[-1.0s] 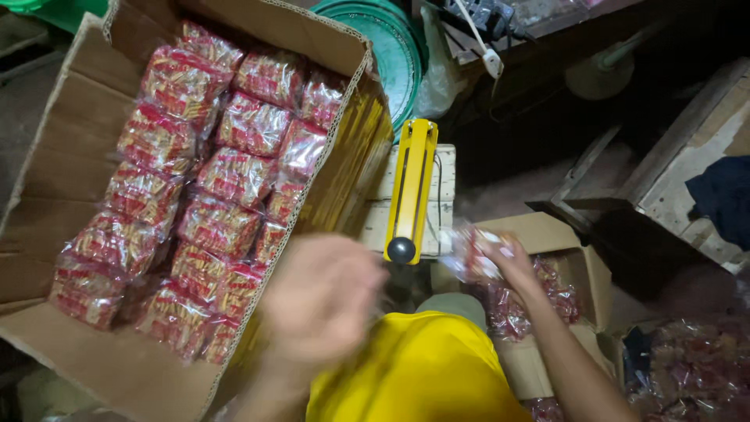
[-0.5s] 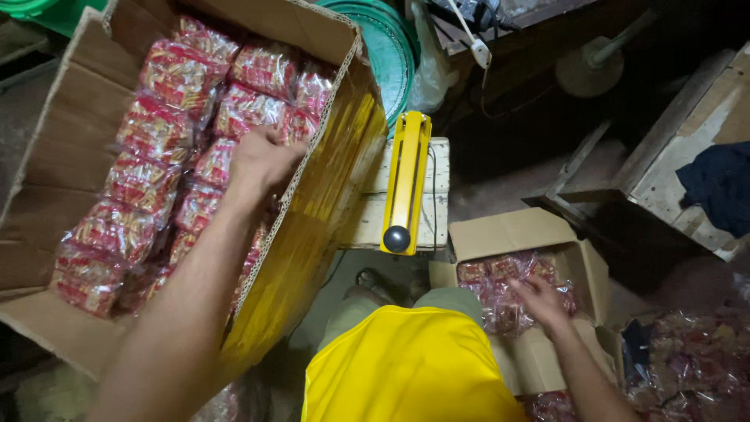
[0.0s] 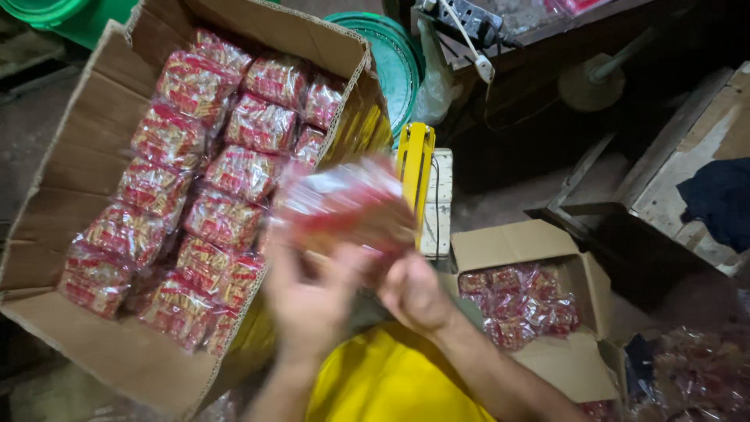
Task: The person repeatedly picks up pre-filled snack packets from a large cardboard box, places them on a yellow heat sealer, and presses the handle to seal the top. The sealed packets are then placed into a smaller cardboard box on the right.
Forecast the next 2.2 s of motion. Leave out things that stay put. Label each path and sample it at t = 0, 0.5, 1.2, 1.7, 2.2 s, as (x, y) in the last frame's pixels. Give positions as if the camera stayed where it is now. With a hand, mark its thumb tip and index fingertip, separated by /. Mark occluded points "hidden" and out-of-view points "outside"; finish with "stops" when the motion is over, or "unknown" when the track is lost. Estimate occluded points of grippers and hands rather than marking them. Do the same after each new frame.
red snack packet in clear wrap: (346, 218) (451, 277) (430, 236) (437, 205) (439, 207)
left hand: (355, 249)/(312, 209) (433, 279)/(415, 238) (390, 213)/(388, 211) (413, 247)/(404, 253) (414, 254)/(406, 255)
right hand: (397, 275)/(363, 217) (458, 278)/(445, 244) (424, 225)/(433, 224) (420, 198)/(434, 198) (420, 196)/(439, 195)

